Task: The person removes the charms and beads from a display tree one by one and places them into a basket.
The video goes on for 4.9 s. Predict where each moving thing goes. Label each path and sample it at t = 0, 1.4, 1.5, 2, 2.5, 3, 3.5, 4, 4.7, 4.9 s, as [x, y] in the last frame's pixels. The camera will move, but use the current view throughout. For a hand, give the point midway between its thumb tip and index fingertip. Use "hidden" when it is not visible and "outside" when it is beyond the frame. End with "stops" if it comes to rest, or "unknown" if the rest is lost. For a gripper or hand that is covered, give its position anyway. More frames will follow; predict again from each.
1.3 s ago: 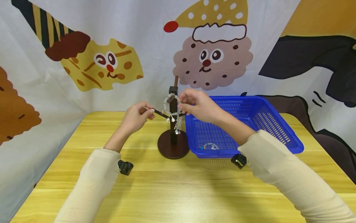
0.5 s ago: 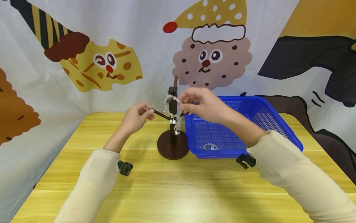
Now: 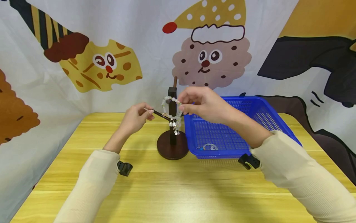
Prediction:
pale bead bracelet with pink bead and silver charms: [172, 108] [172, 111] [174, 114] [181, 118] [199, 125] [214, 132] [216, 140] [211, 147] stops
right hand: [180, 107] [180, 107] [179, 108] [187, 112] [205, 120] [219, 129] [221, 137] [220, 140] [217, 133] [213, 132]

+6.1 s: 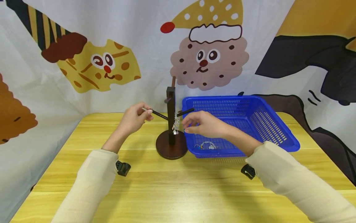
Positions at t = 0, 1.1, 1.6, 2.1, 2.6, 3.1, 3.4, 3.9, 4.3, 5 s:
clear bead bracelet with silver charms: [177, 124] [176, 124] [176, 125] [176, 125] [177, 125] [179, 124] [181, 122] [185, 121] [190, 118] [199, 115]
right hand: [185, 129] [178, 128] [177, 129] [178, 130] [178, 129] [179, 127] [182, 125] [187, 122] [192, 120] [203, 115]

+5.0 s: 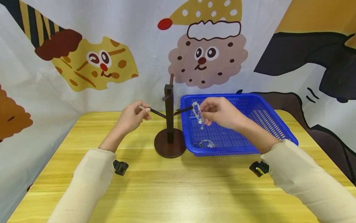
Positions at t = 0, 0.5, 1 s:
clear bead bracelet with silver charms: [197, 113] [207, 115] hidden
right hand: [201, 114] [212, 116] unknown

